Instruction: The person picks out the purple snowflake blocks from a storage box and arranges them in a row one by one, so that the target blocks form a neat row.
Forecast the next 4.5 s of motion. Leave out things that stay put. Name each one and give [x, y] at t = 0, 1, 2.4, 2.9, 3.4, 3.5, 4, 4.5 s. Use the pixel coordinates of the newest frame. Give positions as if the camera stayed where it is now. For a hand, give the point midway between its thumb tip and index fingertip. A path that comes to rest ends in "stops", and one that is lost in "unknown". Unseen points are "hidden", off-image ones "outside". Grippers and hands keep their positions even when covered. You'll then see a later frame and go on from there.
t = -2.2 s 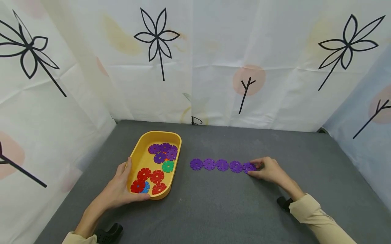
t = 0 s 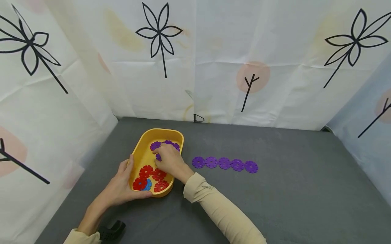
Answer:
purple snowflake block: [159, 157] [157, 160] [157, 161] [157, 161] [155, 158] [156, 157] [190, 168] [234, 166]
right hand: [151, 158] [156, 164] [151, 164] [151, 163] [149, 159] [149, 159] [183, 169] [229, 167]

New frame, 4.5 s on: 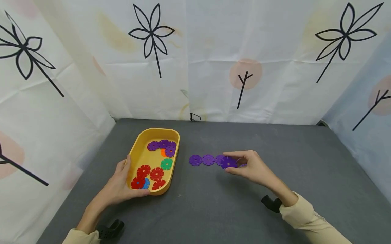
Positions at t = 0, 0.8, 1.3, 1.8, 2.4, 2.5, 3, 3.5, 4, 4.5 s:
purple snowflake block: [229, 163] [268, 162] [263, 160] [261, 161] stops
right hand: [224, 164] [264, 163] [259, 162] [257, 162] [254, 162] [254, 163] [242, 156] [200, 153] [145, 154] [146, 156]

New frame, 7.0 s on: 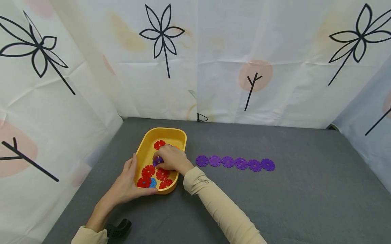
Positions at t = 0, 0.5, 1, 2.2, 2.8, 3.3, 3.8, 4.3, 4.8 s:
purple snowflake block: [158, 161] [159, 161] [157, 158] [177, 145] [219, 159] [257, 159] [281, 161] [283, 169] [282, 165]
right hand: [153, 165] [154, 164] [151, 161] [174, 145] [218, 157] [258, 158] [281, 160] [281, 170] [279, 166]

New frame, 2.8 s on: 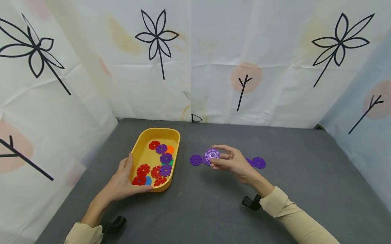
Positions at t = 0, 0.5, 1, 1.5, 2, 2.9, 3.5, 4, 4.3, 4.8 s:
purple snowflake block: [212, 156] [248, 156] [271, 158] [273, 166] [272, 162] [268, 159] stops
right hand: [211, 155] [249, 156] [271, 158] [271, 167] [270, 163] [267, 160] [266, 160] [249, 151] [227, 148] [185, 153]

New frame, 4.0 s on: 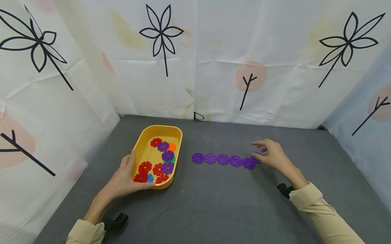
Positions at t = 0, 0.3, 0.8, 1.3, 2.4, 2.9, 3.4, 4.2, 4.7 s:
right hand: [251, 151] [230, 147] [187, 152] [159, 164] [147, 182] [161, 168] [163, 171] [157, 174] [154, 169]

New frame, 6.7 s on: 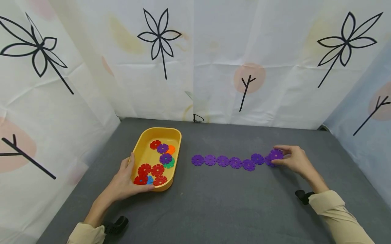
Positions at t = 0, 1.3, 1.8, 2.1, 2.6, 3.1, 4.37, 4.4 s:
purple snowflake block: [276, 155] [284, 164] stops
right hand: [273, 155] [245, 147] [164, 154] [156, 158] [162, 164] [162, 162] [156, 160] [156, 159]

